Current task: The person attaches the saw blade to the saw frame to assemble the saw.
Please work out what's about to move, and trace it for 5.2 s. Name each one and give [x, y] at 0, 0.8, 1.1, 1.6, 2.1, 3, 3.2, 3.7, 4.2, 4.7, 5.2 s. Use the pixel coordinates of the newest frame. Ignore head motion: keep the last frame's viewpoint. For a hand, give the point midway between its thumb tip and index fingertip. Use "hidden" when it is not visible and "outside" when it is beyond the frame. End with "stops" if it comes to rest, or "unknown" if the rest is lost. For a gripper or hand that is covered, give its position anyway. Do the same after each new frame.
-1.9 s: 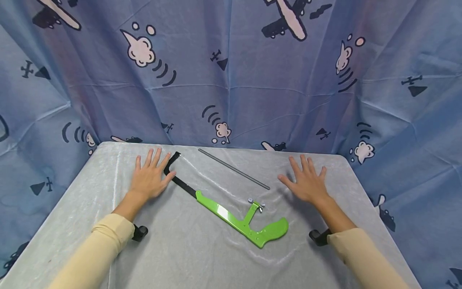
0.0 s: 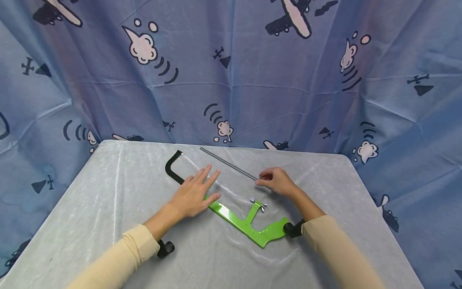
green and black hacksaw frame: [224, 212] [224, 212] [224, 212] [224, 212] [224, 212] [224, 212] [224, 212] [219, 203] stops
left hand: [227, 182] [242, 194] [247, 197] [255, 200] [259, 203] [262, 208] [261, 210] [260, 214] stops

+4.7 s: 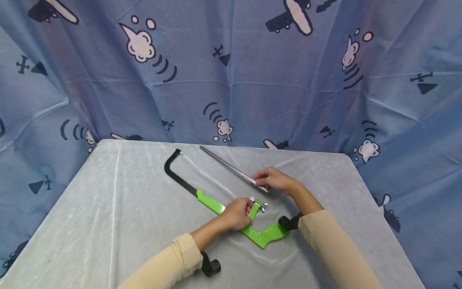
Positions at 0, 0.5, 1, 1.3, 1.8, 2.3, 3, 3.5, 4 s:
thin metal saw blade: [234, 169] [232, 168] [225, 167] [220, 169] [217, 172] stops
right hand: [261, 180] [260, 181] [254, 181] [250, 182] [247, 184] stops

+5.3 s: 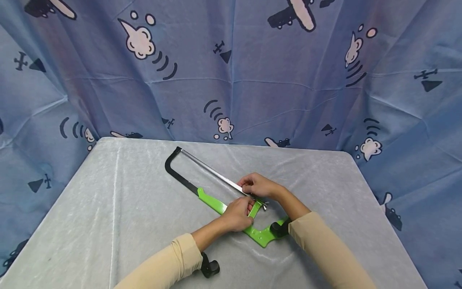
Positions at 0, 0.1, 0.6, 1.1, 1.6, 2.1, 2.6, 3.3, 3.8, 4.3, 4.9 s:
right hand: [249, 188] [249, 188] [261, 189] [273, 197] [275, 200] [277, 202] [275, 208] [273, 212] [274, 211] [272, 206] [275, 202]

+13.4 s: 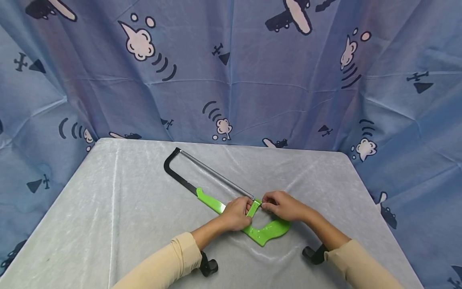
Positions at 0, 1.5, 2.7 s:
right hand: [270, 207] [272, 206] [270, 196]

